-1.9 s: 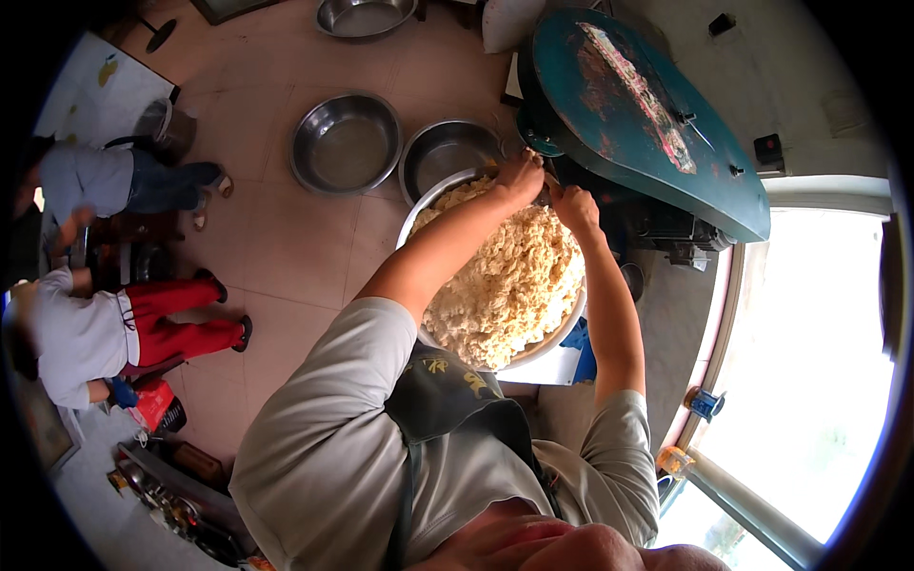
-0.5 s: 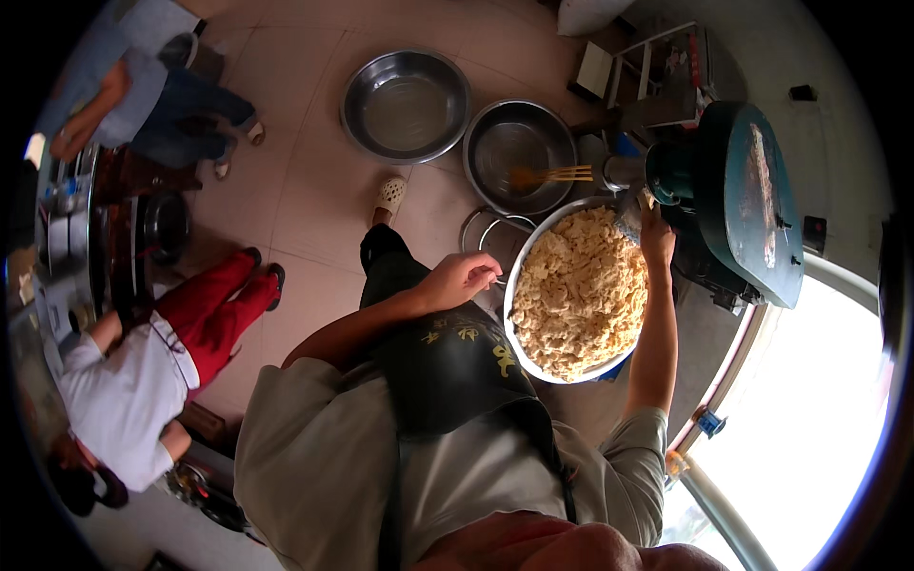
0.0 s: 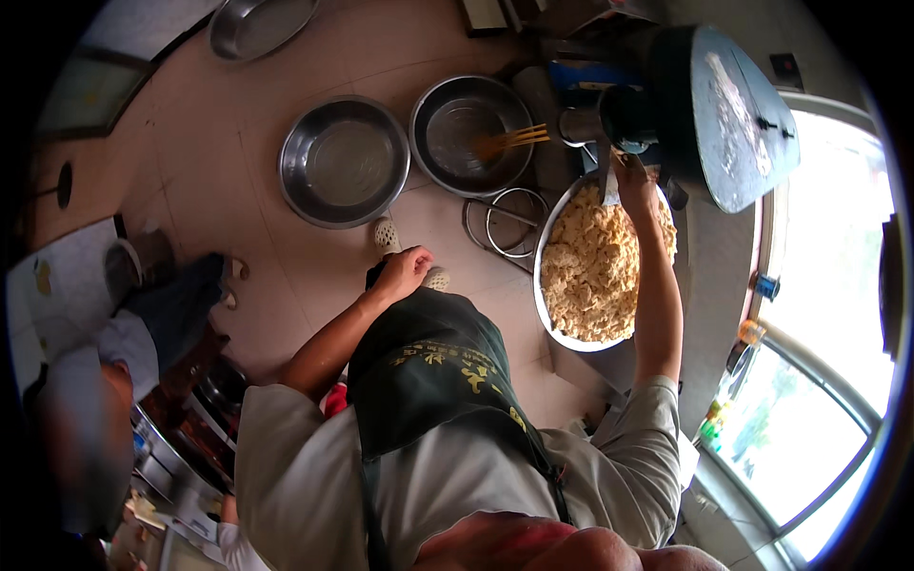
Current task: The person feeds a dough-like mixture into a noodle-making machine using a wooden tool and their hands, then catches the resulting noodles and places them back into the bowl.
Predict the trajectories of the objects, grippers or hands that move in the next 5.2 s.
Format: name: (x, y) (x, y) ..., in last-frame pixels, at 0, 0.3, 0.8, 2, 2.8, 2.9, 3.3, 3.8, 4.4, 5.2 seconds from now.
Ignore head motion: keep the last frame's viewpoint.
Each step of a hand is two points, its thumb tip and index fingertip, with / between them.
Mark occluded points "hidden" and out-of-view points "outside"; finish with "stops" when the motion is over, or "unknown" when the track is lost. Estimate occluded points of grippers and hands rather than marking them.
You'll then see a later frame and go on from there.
wooden stick: (623, 160) (654, 257) (644, 367) hidden (650, 406) (648, 407) (637, 421) (644, 393) (638, 391) (632, 165)
bunch of yellow noodles: (503, 143) (503, 143) (502, 139) (489, 155) (571, 95) (554, 117) (507, 154) (514, 183) (573, 191) (582, 154)
left hand: (428, 262)/(429, 258) (451, 223)/(454, 208) (558, 147)/(562, 140) (488, 159)/(498, 152) (568, 98)/(577, 92) (565, 110)/(576, 107) (564, 123)/(566, 107) (524, 161)/(531, 161) (607, 191)/(615, 177) (607, 198)/(609, 179)
right hand: (620, 163)/(627, 154) (652, 277)/(654, 276) (628, 372)/(628, 365) (621, 339)/(625, 343) (635, 410)/(634, 404) (632, 414)/(631, 408) (622, 428)/(619, 421) (630, 401)/(626, 395) (625, 403)/(624, 394) (630, 171)/(632, 177)

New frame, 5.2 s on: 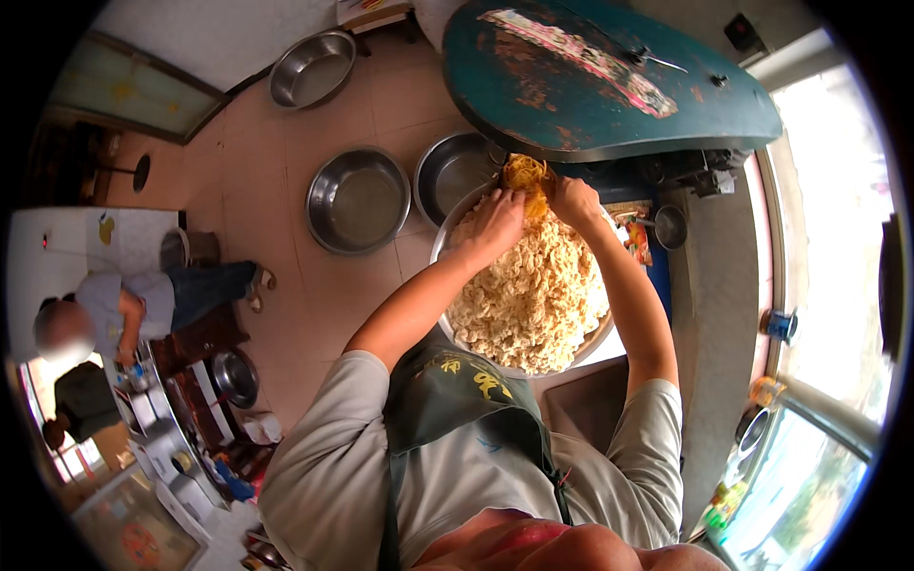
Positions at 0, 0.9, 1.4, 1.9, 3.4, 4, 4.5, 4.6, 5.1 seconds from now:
wooden stick: (550, 177) (523, 181) (542, 182) (547, 181) (532, 162) (553, 175) (541, 164) (541, 169) (550, 175)
bunch of yellow noodles: (526, 183) (525, 178) (527, 180) (523, 180) (524, 175) (528, 171) (524, 173) (520, 171) (522, 160)
left hand: (518, 211)/(517, 191) (532, 253)/(544, 244) (509, 274)/(515, 268) (510, 203)/(514, 194) (510, 324)/(518, 320) (502, 329)/(510, 326) (500, 335)/(508, 332) (486, 330)/(493, 326) (476, 329)/(483, 325)
right hand: (542, 181)/(558, 193) (524, 184)/(548, 193) (539, 185)/(562, 193) (546, 182)/(550, 173) (530, 167)/(548, 173) (553, 181)/(569, 187) (533, 167)/(549, 174) (540, 172)/(558, 179) (550, 198)/(568, 201)

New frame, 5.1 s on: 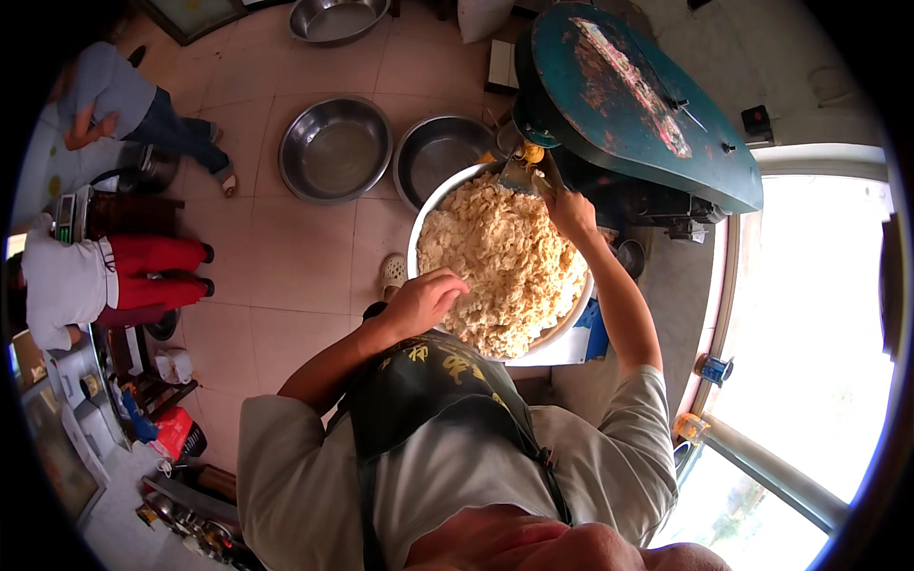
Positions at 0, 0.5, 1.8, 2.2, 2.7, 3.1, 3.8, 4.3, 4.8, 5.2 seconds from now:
wooden stick: (551, 174) (545, 164) (539, 159) (533, 164) (544, 164) (546, 163) (537, 160) (531, 164) (540, 167) (524, 164)
left hand: (455, 293)/(463, 291) (455, 290)/(462, 287) (510, 244)/(518, 235) (530, 239)/(537, 220) (534, 227)/(541, 220) (552, 234)/(550, 218) (529, 239)/(532, 236) (527, 239)/(526, 236) (509, 245)/(516, 237) (512, 244)/(518, 242)
right hand: (545, 194)/(559, 202) (543, 165)/(555, 178) (536, 160)/(549, 178) (530, 160)/(543, 174) (538, 159)/(550, 172) (545, 162)/(556, 178) (536, 161)/(546, 158) (529, 163)/(537, 171) (528, 162)/(539, 164) (527, 173)/(529, 179)

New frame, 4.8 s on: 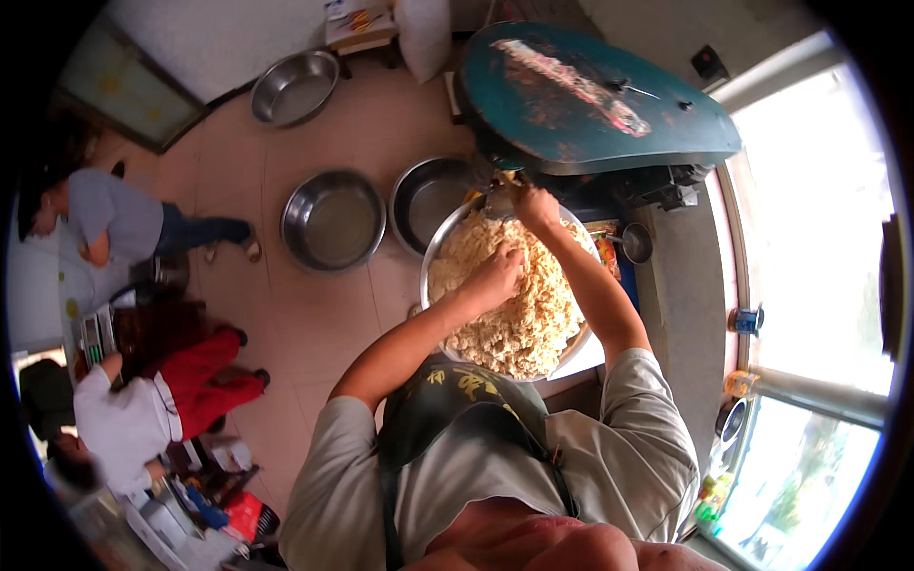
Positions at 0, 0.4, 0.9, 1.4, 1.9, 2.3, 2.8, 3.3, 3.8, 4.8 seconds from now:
wooden stick: (518, 187) (502, 189) (510, 186) (506, 179) (505, 184) (511, 180) (510, 194) (538, 199) (608, 394) (445, 264)
left hand: (510, 271)/(515, 262) (512, 270)/(517, 266) (510, 281)/(508, 278) (514, 289)/(516, 286) (505, 282)/(507, 274) (494, 280)/(507, 260) (498, 252)/(504, 230) (503, 199)/(511, 184) (404, 246)/(405, 236) (480, 202)/(500, 179)
right hand: (506, 187)/(517, 184) (508, 197)/(512, 202) (505, 187)/(514, 183) (504, 181)/(517, 186) (504, 181)/(517, 183) (507, 181)/(520, 184) (507, 193)/(520, 190) (547, 211)/(558, 217) (596, 387)/(591, 395) (432, 265)/(430, 268)

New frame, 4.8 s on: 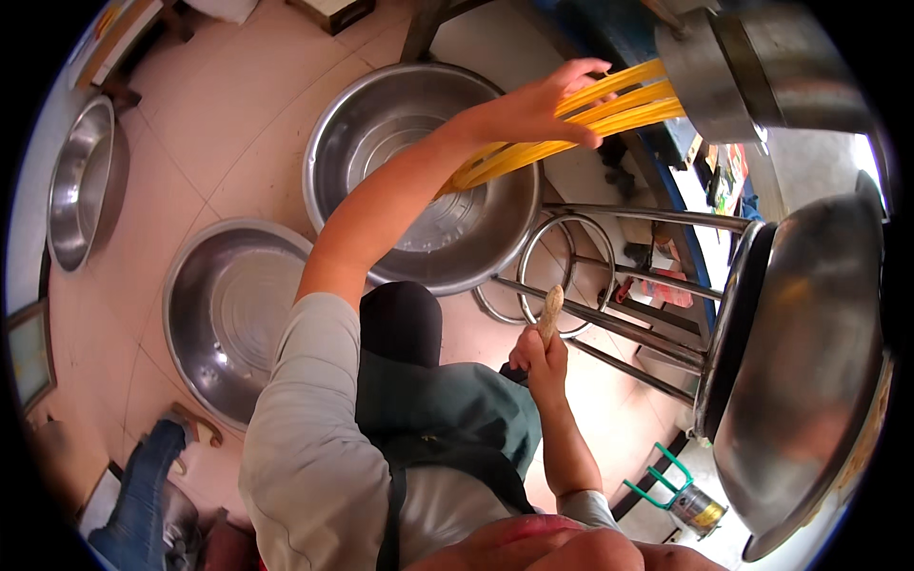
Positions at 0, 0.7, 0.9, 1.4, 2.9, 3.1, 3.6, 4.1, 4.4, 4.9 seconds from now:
wooden stick: (550, 317) (525, 372) (528, 372) (523, 388) outside (771, 507) (727, 439) (717, 219) (641, 56) (682, 231)
bunch of wide yellow noodles: (550, 136) (449, 179) (452, 223) (478, 184) (746, 279) (801, 490) (711, 394) (654, 27) outside (669, 54)
left hand: (601, 151)/(605, 73) (462, 186)/(462, 166) (462, 227)/(474, 215) (480, 204)/(490, 185) (701, 242)/(688, 212) (796, 542)/(813, 413) (637, 436)/(631, 361) (611, 75)/(580, 70) outside (678, 105)/(647, 90)
right hand: (527, 335)/(523, 340) (512, 378)/(511, 385) (512, 380)/(514, 387) (507, 395)/(511, 400) outside (765, 554)/(729, 513) (725, 483)/(698, 395) (621, 113)/(611, 117) (619, 22)/(616, 39) (642, 199)/(637, 186)

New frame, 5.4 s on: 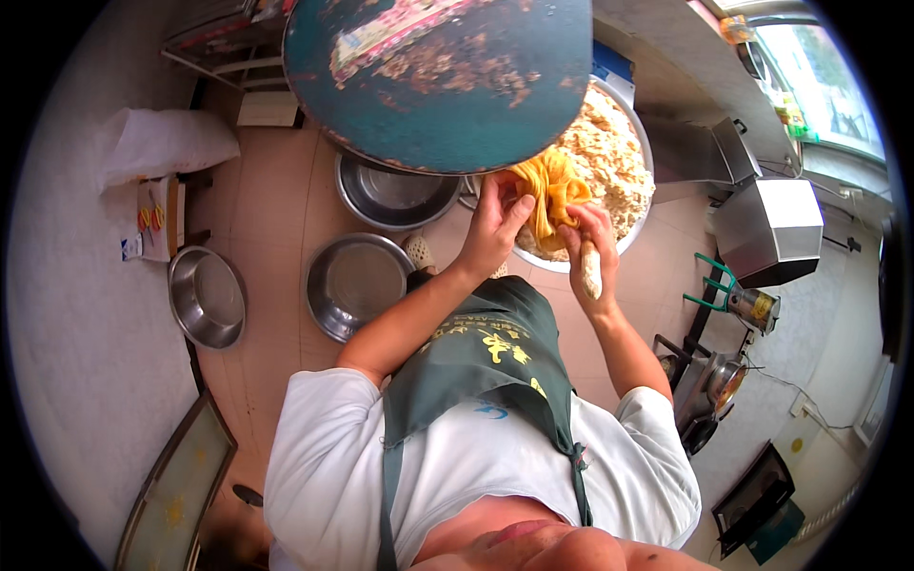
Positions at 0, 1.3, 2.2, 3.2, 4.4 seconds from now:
wooden stick: (591, 268) (533, 108) (492, 114) (480, 110) (606, 104)
bunch of wide yellow noodles: (550, 191) (504, 135) (473, 123) (458, 114) hidden
left hand: (525, 198)/(519, 178) (520, 164)/(512, 166) (566, 168)/(561, 165) (575, 239)/(572, 236) (406, 202)/(407, 200)
right hand: (560, 227)/(565, 206) (530, 116)/(540, 100) (497, 114)/(502, 99) (493, 112)/(487, 98) (619, 121)/(631, 120)

